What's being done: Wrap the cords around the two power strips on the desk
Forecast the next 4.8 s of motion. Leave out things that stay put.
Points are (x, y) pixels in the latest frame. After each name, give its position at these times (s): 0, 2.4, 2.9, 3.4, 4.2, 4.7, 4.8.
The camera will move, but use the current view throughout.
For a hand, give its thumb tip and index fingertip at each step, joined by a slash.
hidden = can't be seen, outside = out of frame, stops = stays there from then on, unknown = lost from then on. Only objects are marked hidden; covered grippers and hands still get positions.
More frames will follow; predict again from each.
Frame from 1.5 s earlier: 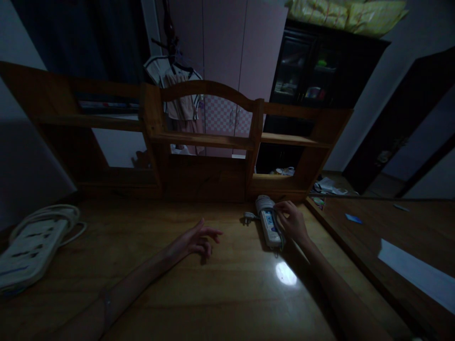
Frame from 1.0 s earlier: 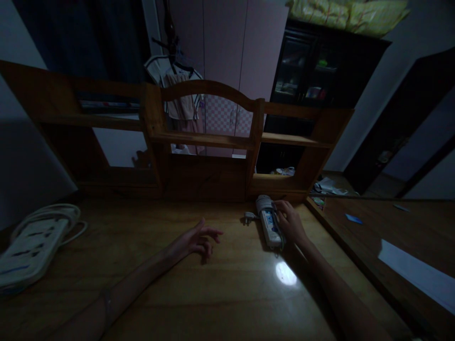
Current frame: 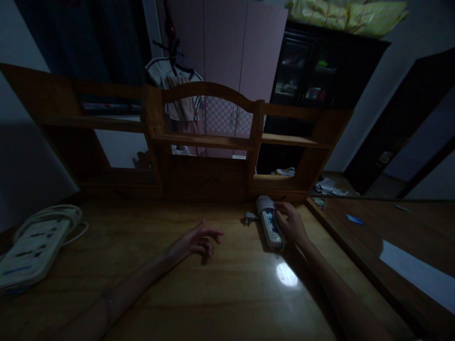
white power strip with cream cord: (36, 249) hidden hidden (177, 199) (177, 233) (163, 235) (161, 237)
right hand: (279, 212)/(275, 206) (291, 209)/(286, 210) (290, 209)/(285, 209) (291, 209)/(285, 210) (292, 210)/(290, 204) (214, 231)/(199, 209) (200, 234)/(185, 218)

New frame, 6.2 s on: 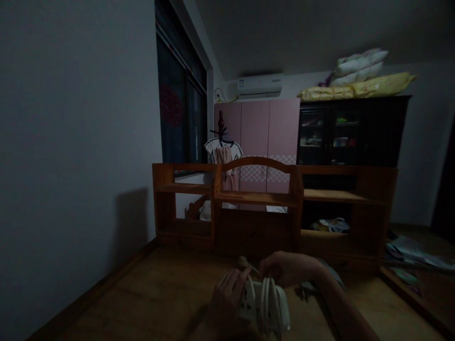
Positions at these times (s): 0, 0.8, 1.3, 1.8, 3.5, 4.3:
white power strip with cream cord: (256, 305) (253, 289) (251, 287) (254, 290) (225, 270) (236, 268)
left hand: (253, 309)/(251, 269) (238, 289)/(246, 271) (246, 297)/(247, 266) (251, 301)/(251, 268) (238, 278)/(236, 276) (244, 282)/(240, 279)
right hand: (275, 287)/(263, 283) (318, 235)/(311, 213) unknown

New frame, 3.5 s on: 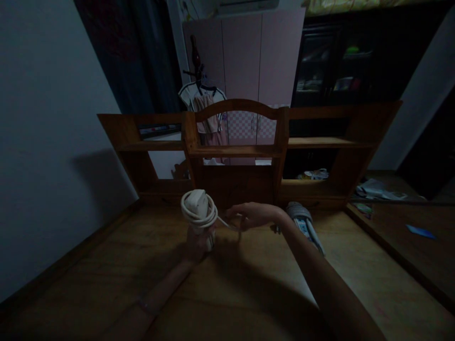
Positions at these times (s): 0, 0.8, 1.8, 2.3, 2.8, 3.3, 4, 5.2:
white power strip with cream cord: (201, 220) (212, 217) (233, 247) (211, 216) (194, 222) (234, 259) (222, 224) (225, 230)
left hand: (214, 225)/(214, 223) (221, 227)/(218, 224) (233, 259)/(238, 230) (220, 222)/(214, 215) (200, 211)/(203, 218) (233, 261)/(237, 238) (223, 232)/(218, 212) (230, 239)/(223, 211)
right hand: (244, 229)/(228, 220) (239, 187)/(238, 191) (247, 184)/(248, 185) (264, 164)/(262, 166) (287, 152)/(289, 153) (274, 161)/(275, 163) (260, 172)/(263, 171) (237, 214)/(236, 215)

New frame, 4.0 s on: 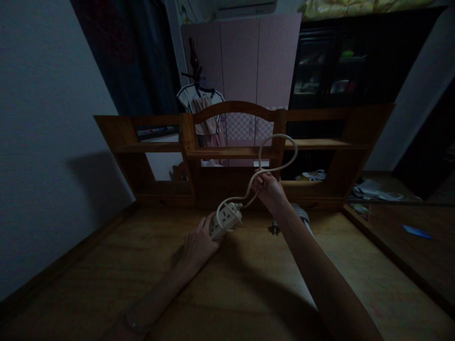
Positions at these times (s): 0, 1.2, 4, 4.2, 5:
white power strip with cream cord: (219, 225) (222, 232) hidden (194, 221) (206, 228)
left hand: (220, 234)/(216, 214) (227, 241)/(221, 212) unknown
right hand: (257, 173)/(260, 173) (234, 216)/(233, 217) unknown

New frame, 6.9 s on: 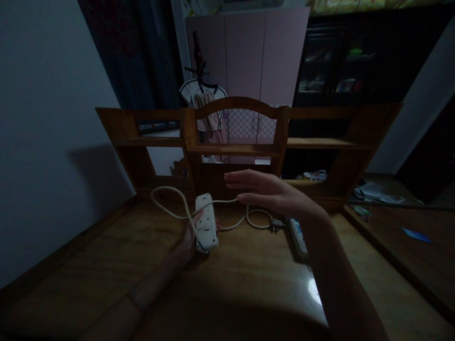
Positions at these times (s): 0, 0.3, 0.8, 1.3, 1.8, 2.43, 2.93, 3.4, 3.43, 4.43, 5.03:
white power strip with cream cord: (206, 222) (206, 223) (213, 233) (215, 231) (210, 226) (211, 227) (211, 227) (210, 226) (212, 227) (225, 235) (212, 225)
right hand: (242, 200)/(227, 178) (222, 212)/(213, 195) (232, 204)/(234, 205) (267, 166)/(266, 172) (267, 175)/(272, 175) (272, 179)/(277, 180) (273, 179)/(277, 179) unknown

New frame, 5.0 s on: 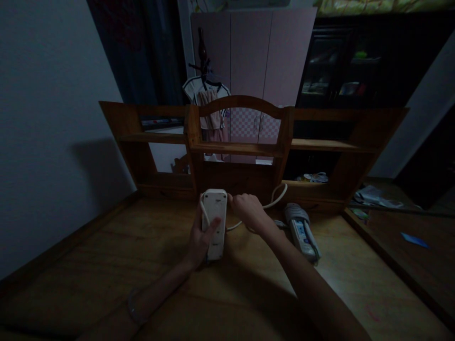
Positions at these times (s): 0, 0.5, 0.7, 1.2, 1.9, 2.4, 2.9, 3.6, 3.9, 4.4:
white power strip with cream cord: (214, 224) (206, 218) (204, 218) (201, 214) (198, 214) (200, 218) (220, 240) (215, 219) (207, 211) (199, 208)
right hand: (227, 198)/(234, 206) (228, 204)/(233, 206) (226, 207)/(230, 209) (224, 208)/(228, 211) (215, 224)/(217, 227) (224, 223)/(221, 227) (227, 235)/(227, 235) (225, 203)/(219, 203) (228, 207)/(225, 205) (230, 213)/(229, 220)

